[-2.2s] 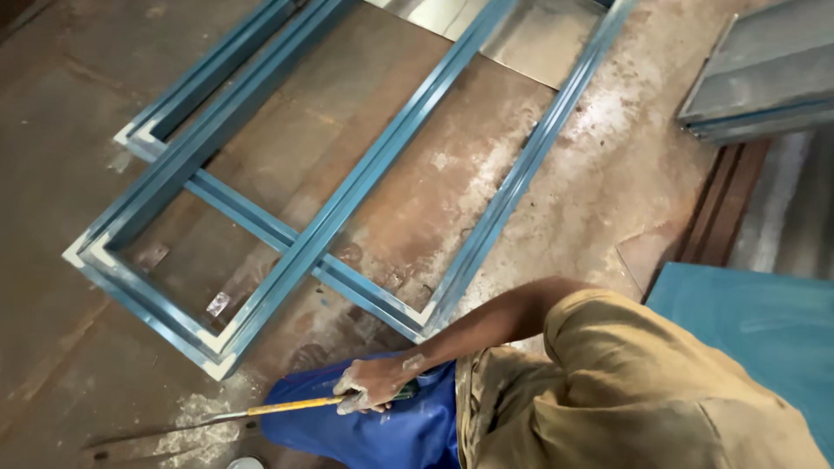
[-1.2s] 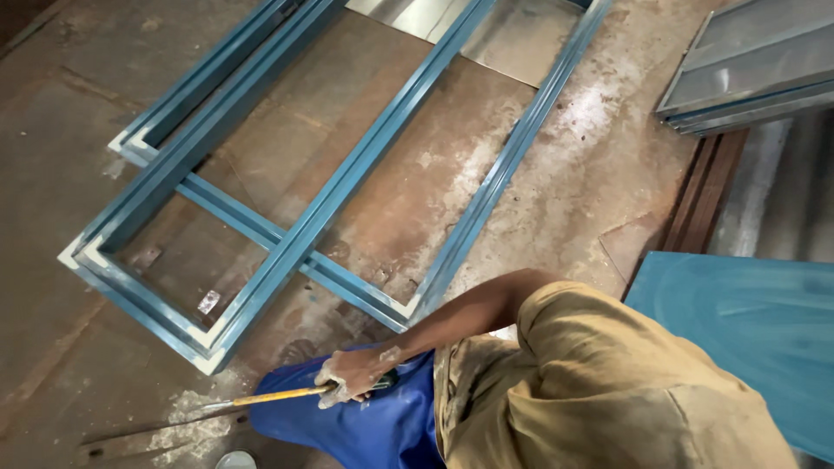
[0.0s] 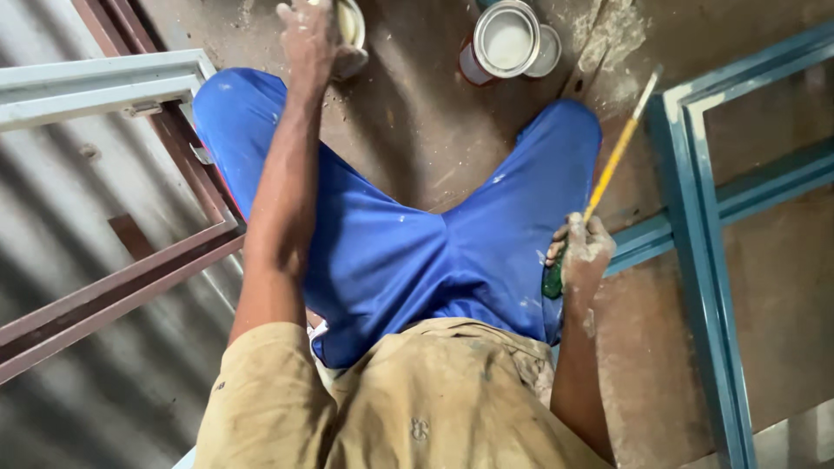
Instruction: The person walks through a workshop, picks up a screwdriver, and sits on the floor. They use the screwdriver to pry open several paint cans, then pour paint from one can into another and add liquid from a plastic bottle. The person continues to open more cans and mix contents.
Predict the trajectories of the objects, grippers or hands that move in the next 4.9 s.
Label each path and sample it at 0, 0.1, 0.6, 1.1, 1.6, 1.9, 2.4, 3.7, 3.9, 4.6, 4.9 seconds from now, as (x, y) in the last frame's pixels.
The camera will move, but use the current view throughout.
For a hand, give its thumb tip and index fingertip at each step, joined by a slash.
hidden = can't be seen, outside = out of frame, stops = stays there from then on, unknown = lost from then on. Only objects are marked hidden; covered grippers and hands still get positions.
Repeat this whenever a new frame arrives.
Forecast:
yellow screwdriver with green handle: (606, 179) (572, 175) (596, 157) (513, 123) (490, 138) (497, 120) (513, 124) (485, 141) (494, 135) (482, 134) (483, 121)
small paint can: (341, 33) (365, 38) (398, 70) (391, 70) (400, 75) (396, 77) (397, 83) (394, 88) (393, 81) (389, 81) (390, 88)
cream paint can lid: (344, 23) (369, 30) (398, 64) (394, 65) (401, 71) (396, 72) (398, 77) (396, 84) (393, 77) stops
left hand: (358, 30)/outside (375, 47)/outside (390, 61)/(382, 25) (409, 104)/(385, 20) (418, 102)/(410, 50) (429, 112)/(423, 40) (413, 111)/(425, 63) (407, 116)/(415, 35) (406, 116)/(426, 59) (403, 107)/(414, 61) (402, 112)/(415, 59)
right hand: (571, 215)/(563, 221) (546, 213)/(542, 218) (584, 209)/(568, 212) (542, 185)/(532, 177) (517, 171)/(524, 180) (536, 148)/(550, 158) (553, 158)/(552, 150) (513, 176)/(521, 179) (530, 184)/(524, 169) (514, 166)/(520, 168) (503, 146)/(508, 151)

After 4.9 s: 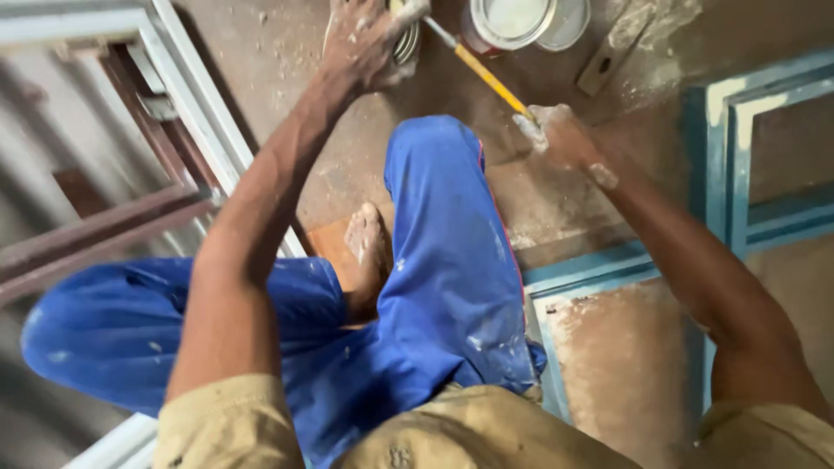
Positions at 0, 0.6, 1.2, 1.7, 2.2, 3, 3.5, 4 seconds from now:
yellow screwdriver with green handle: (500, 90) (476, 93) (514, 167) (502, 154) (511, 129) hidden hidden hidden
small paint can: (392, 39) (396, 28) (389, 21) (399, 26) stops
cream paint can lid: (395, 29) (398, 18) (388, 15) hidden hidden (399, 8) stops
left hand: (406, 70)/(425, 5) (412, 62)/outside (419, 60)/outside outside outside (305, 295)/(647, 79) (472, 217)/(518, 117) (469, 217)/(511, 122)
right hand: (519, 124)/(526, 130) (499, 125)/(507, 129) (524, 205)/(521, 220) (502, 180)/(507, 195) (510, 189)/(512, 197) (562, 255)/(582, 271) (557, 262)/(606, 268) (572, 242)/(612, 254)

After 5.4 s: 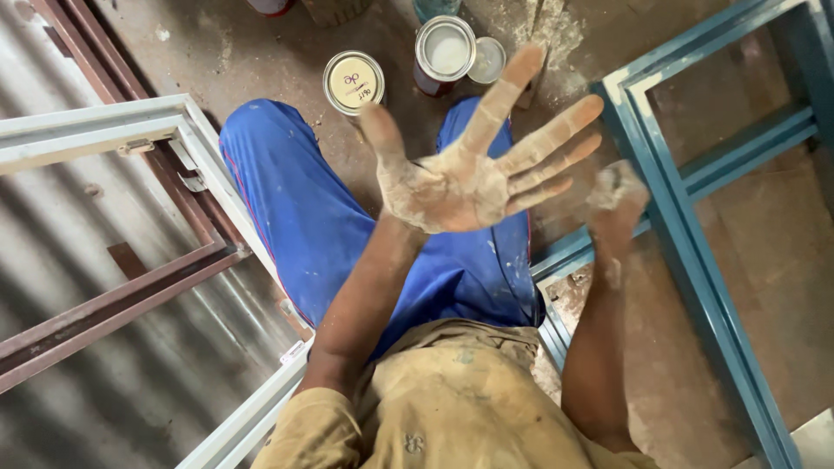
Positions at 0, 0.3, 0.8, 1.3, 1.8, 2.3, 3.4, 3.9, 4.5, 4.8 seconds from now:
yellow screwdriver with green handle: hidden hidden hidden (526, 174) (460, 168) (440, 141) (445, 130) (454, 132) (445, 126) (453, 129)
cream paint can lid: (353, 81) (353, 81) (353, 81) (353, 81) (353, 81) (364, 85) (365, 81) (371, 88) (361, 82) (364, 85)
left hand: (365, 122)/(513, 77) (285, 145)/(262, 91) (321, 166)/(262, 125) (258, 143)/(275, 142) (366, 108)/(357, 55) (384, 134)/(390, 66) (391, 130)/(394, 65) (389, 129)/(398, 76) (390, 133)/(391, 69) (386, 138)/(396, 76)
right hand: (601, 170)/(599, 179) (518, 192)/(523, 197) (503, 199)/(506, 202) (516, 199)/(515, 198) (477, 202)/(478, 201) (458, 169)/(463, 171) (468, 154)/(470, 153) (473, 149)/(479, 153) (465, 146)/(476, 149) (467, 146)/(473, 150)

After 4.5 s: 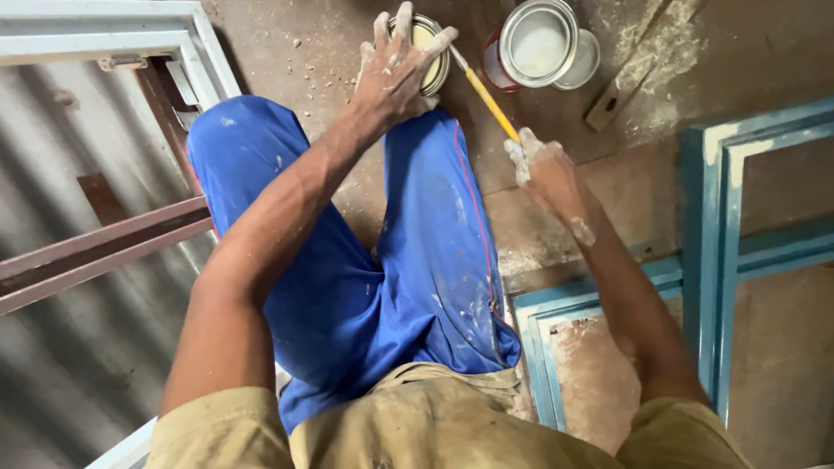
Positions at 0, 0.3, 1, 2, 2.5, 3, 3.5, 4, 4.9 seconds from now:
yellow screwdriver with green handle: (498, 115) (504, 120) (493, 119) (507, 110) (514, 107) (508, 107) (507, 116) (494, 121) hidden
cream paint can lid: (418, 51) (422, 56) (418, 51) (421, 50) (428, 56) (424, 47) (424, 54) (423, 44) (407, 31)
left hand: (430, 103)/(456, 28) (424, 108)/(457, 38) (436, 103)/(448, 24) (431, 104)/(454, 30) (429, 99)/(463, 36) (444, 89)/(457, 26) (437, 93)/(456, 38) (453, 72)/(429, 9) (421, 32)/(421, 13)
right hand: (513, 147)/(524, 152) (515, 145)/(519, 151) (501, 147)/(516, 148) (516, 137)/(531, 144) (524, 129)/(532, 136) (515, 136)/(533, 143) (506, 140)/(519, 150) (499, 152)/(507, 156) (420, 105)/(444, 18)

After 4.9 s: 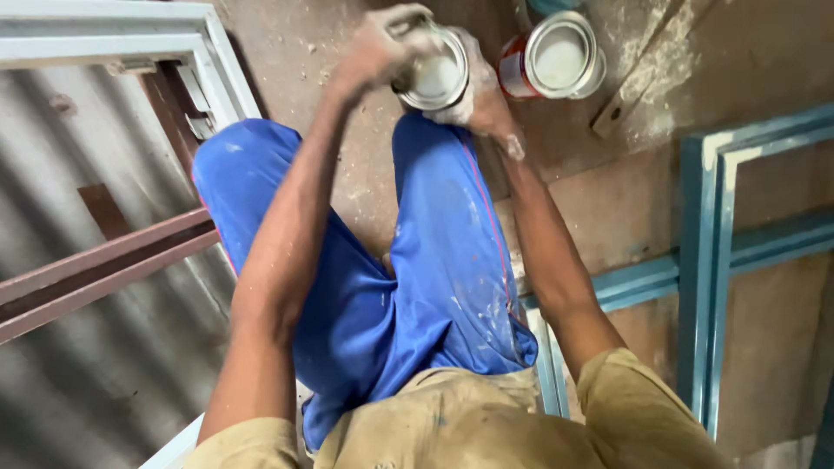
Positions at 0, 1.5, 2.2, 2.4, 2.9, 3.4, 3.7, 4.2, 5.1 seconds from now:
cream paint can lid: (414, 42) (330, 0) stops
open red paint can: (550, 59) (550, 59) (545, 66) (545, 67) (567, 62) outside outside outside outside
left hand: (427, 43)/(424, 22) outside (422, 95)/(398, 7) (400, 73)/(385, 4) (397, 38)/outside outside outside (474, 55)/outside (523, 35)/outside
right hand: (423, 116)/(448, 29) (503, 191)/(520, 175) (499, 107)/(579, 91) (497, 99)/(570, 75) (516, 104)/(600, 59) (546, 76)/(684, 15) (550, 82)/(710, 8) (551, 120)/(722, 51) (556, 36)/outside

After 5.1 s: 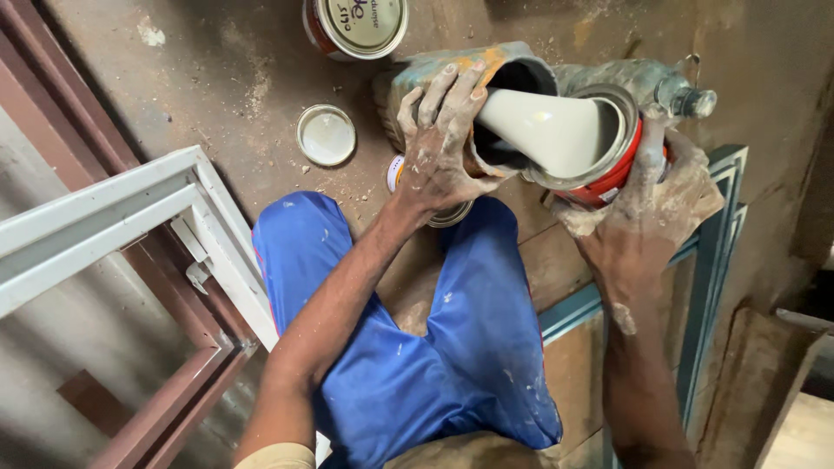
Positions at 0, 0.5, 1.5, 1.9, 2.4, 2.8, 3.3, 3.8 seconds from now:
small paint can: (437, 202) (437, 202) (437, 202) (437, 202) (434, 190) (440, 190) (453, 211) (566, 251)
open red paint can: (602, 146) (631, 109) (592, 126) (538, 169) (509, 156) (520, 153) stops
grey and orange paint-stained container: (476, 111) (469, 94) (478, 90) (464, 101) stops
left hand: (509, 169)/(478, 92) (512, 164)/(463, 71) (495, 186)/(450, 80) (372, 161)/(353, 144) (392, 232)/(355, 183) (426, 208)/(368, 146) (444, 224)/(401, 169) (543, 319)/(531, 227)
right hand: (551, 190)/(651, 126) (579, 175)/(587, 59) (529, 182)/(664, 87) (489, 215)/(572, 180) (467, 180)/(530, 162) (448, 222)/(464, 188) (429, 222)/(445, 167) (480, 259)/(547, 209)

